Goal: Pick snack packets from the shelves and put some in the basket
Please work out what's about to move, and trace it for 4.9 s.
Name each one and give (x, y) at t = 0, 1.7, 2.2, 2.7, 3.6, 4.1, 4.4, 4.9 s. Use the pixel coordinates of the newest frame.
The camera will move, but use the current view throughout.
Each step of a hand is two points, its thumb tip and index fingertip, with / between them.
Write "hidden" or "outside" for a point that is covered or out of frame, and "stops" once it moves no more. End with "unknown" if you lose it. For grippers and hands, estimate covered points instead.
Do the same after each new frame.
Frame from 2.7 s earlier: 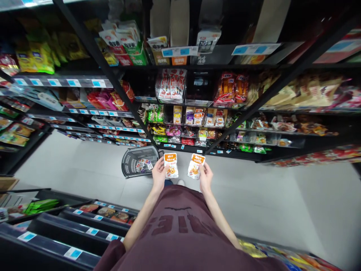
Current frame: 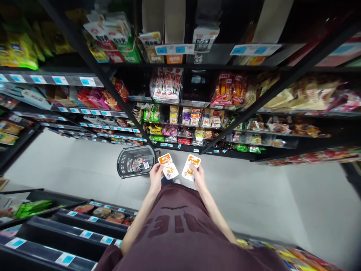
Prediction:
orange and white snack packet: (168, 166) (162, 130) (165, 130) (167, 129) (169, 128) stops
orange and white snack packet: (191, 168) hidden (194, 116) stops
left hand: (164, 165)/(163, 164) (160, 126)/(160, 129) (163, 126)/(163, 127) (165, 125)/(165, 127) (167, 124)/(167, 127) (170, 127)/(169, 127) (170, 128)/(168, 126) (169, 127)/(166, 125)

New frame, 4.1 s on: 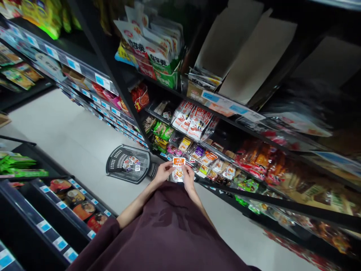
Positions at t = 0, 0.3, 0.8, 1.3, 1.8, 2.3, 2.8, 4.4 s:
orange and white snack packet: (178, 169) (178, 169) (178, 166) (175, 162) (172, 161) (174, 162) (182, 160) (213, 159)
left hand: (176, 168)/(176, 163) (176, 167)/(175, 161) (175, 166)/(173, 160) (179, 166)/(178, 159) (168, 156)/(172, 158) (170, 156)/(174, 159) (180, 163)/(183, 159) (177, 176)/(181, 174)
right hand: (183, 165)/(181, 168) (183, 166)/(181, 169) (184, 164)/(181, 165) (181, 162)/(177, 161) (177, 162)/(177, 162) (180, 163)/(179, 162) (180, 165)/(181, 159) (210, 160)/(211, 157)

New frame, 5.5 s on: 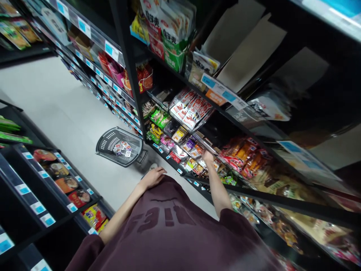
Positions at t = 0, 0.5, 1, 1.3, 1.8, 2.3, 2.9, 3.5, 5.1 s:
purple and white snack packet: hidden hidden hidden hidden hidden hidden hidden (110, 145) (119, 150)
left hand: (164, 175)/(167, 174) (164, 180)/(167, 178) (157, 183)/(160, 180) (144, 180)/(147, 178) (100, 168)/(103, 167) (88, 174)/(91, 173) (118, 158)/(121, 158) (114, 151)/(116, 152) (121, 154)/(122, 156)
right hand: (203, 153)/(203, 152) (200, 152)/(199, 147) (196, 150)/(200, 148) (176, 161)/(176, 157) (131, 164)/(132, 163) (128, 165)/(130, 164) (133, 145)/(133, 145) (128, 151)/(130, 149) (129, 155)/(129, 155)

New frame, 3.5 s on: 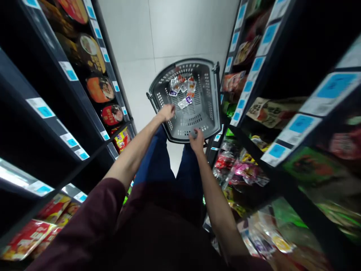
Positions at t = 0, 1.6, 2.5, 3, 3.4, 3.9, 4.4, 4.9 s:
purple and white snack packet: (174, 90) (178, 93) (113, 217) outside outside outside outside outside
purple and white snack packet: (185, 102) (182, 106) (133, 203) (151, 253) outside outside outside outside
left hand: (172, 113)/(173, 111) (175, 100)/(174, 102) (137, 184)/(144, 182) (137, 246)/(146, 230) outside outside outside outside
right hand: (189, 135)/(193, 129) (183, 108)/(182, 108) (138, 178)/(138, 171) unknown

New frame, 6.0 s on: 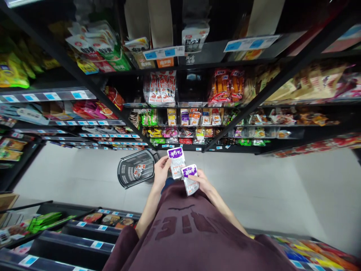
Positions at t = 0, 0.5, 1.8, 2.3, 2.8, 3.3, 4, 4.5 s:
purple and white snack packet: (177, 162) (174, 159) (172, 169) (192, 149) (184, 118) (185, 116) (187, 111) (187, 111)
purple and white snack packet: (191, 180) (190, 178) (190, 180) (205, 163) (208, 146) (209, 151) (206, 138) (210, 131)
left hand: (171, 159)/(172, 157) (169, 157)/(169, 154) (170, 162)/(176, 161) (191, 149)/(191, 150) (183, 119)/(184, 120) (184, 120)/(184, 119) (193, 128)/(194, 130) (205, 139)/(212, 127)
right hand: (188, 177)/(186, 174) (188, 176)/(185, 170) (186, 177)/(184, 178) (201, 158)/(201, 161) (206, 140)/(206, 144) (210, 143)/(208, 144) (205, 137)/(207, 139) (207, 131)/(208, 132)

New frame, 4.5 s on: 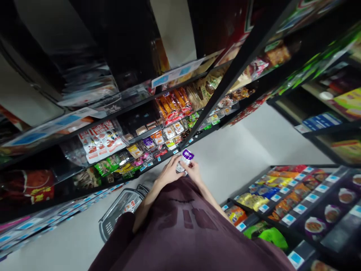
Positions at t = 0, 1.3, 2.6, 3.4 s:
purple and white snack packet: (184, 161) (179, 161) (148, 143) (149, 143)
left hand: (184, 173)/(183, 156) (178, 167)/(179, 169) (148, 147)/(149, 146) (154, 140)/(150, 138)
right hand: (182, 163)/(182, 161) (186, 155)/(185, 159) (177, 163)/(176, 164) (179, 164)/(177, 165)

